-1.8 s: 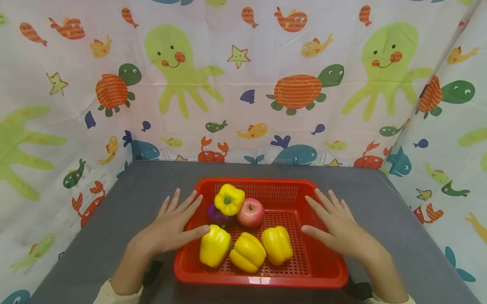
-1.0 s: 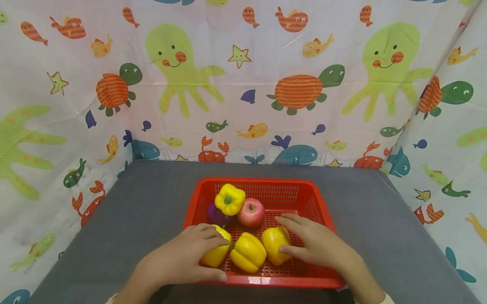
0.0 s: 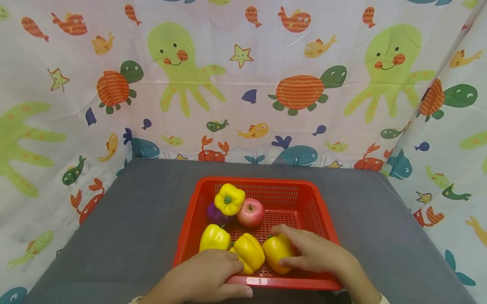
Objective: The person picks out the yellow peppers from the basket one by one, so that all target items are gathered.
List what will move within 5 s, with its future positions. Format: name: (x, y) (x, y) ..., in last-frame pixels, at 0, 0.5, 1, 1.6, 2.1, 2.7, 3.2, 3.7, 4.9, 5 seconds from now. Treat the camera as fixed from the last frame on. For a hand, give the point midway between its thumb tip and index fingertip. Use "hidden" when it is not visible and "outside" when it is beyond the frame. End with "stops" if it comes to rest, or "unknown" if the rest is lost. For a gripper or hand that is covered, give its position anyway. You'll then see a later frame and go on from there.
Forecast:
yellow bell pepper: (279, 253) (281, 256) (283, 255) (294, 237) (305, 226) (323, 215) (340, 206) (348, 203) (332, 211) (331, 212)
right hand: (274, 247) (274, 255) (278, 255) (291, 237) (304, 229) (322, 219) (340, 213) (346, 211) (332, 219) (332, 220)

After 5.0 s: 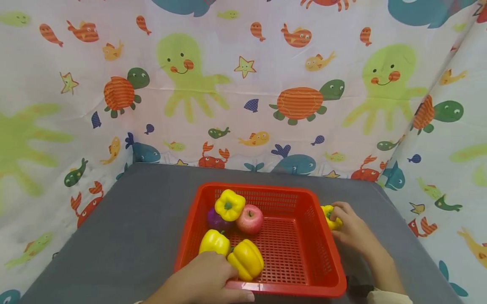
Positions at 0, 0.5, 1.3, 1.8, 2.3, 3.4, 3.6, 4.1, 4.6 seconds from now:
right hand: (330, 227) (329, 227) (330, 212) (292, 197) (259, 193) (231, 211) (233, 210) (237, 208) (239, 206)

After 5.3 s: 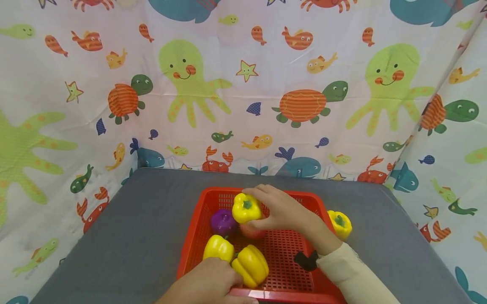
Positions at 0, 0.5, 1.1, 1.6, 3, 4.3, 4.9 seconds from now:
yellow bell pepper: (247, 209) (258, 210) (291, 219) (328, 220) (350, 249) (351, 255) (351, 255)
right hand: (247, 208) (260, 208) (293, 219) (330, 218) (347, 248) (307, 223) (265, 235)

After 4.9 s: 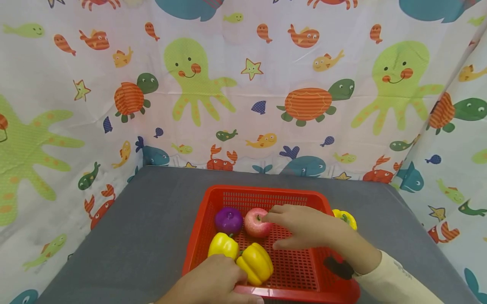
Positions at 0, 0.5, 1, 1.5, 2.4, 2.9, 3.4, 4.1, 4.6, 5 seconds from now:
yellow bell pepper: (255, 263) (255, 263) (254, 267) (260, 268) (281, 247) (297, 239) (319, 229) (363, 213) (378, 216) (379, 219)
right hand: (270, 233) (251, 252) (249, 270) (258, 268) (284, 250) (297, 245) (321, 237) (365, 223) (380, 222) (381, 224)

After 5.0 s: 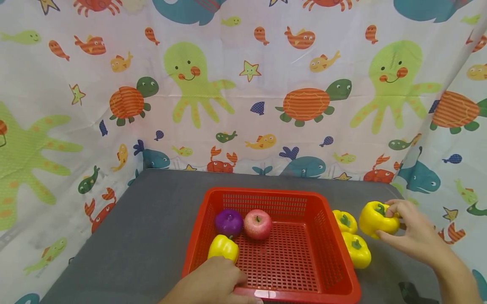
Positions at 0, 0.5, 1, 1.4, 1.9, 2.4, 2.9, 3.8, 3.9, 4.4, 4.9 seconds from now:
yellow bell pepper: (379, 220) (375, 224) (374, 229) (372, 231) (372, 234) stops
right hand: (381, 224) (377, 228) (374, 235) (373, 237) (372, 236) (341, 206) (284, 201) (224, 250) (223, 255) (220, 257) (229, 257)

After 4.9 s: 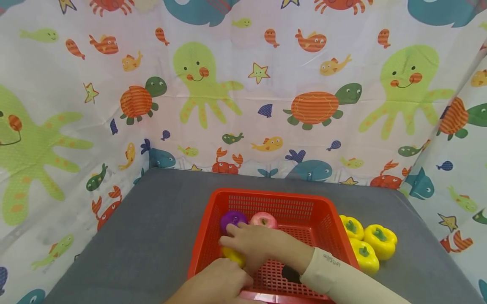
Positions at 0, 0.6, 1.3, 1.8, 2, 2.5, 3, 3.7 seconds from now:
yellow bell pepper: (233, 255) (229, 253) (245, 239) (266, 235) (280, 237) (328, 239) (379, 249) (409, 259)
right hand: (235, 259) (228, 256) (243, 241) (262, 236) (275, 235) (319, 237) (371, 246) (402, 253)

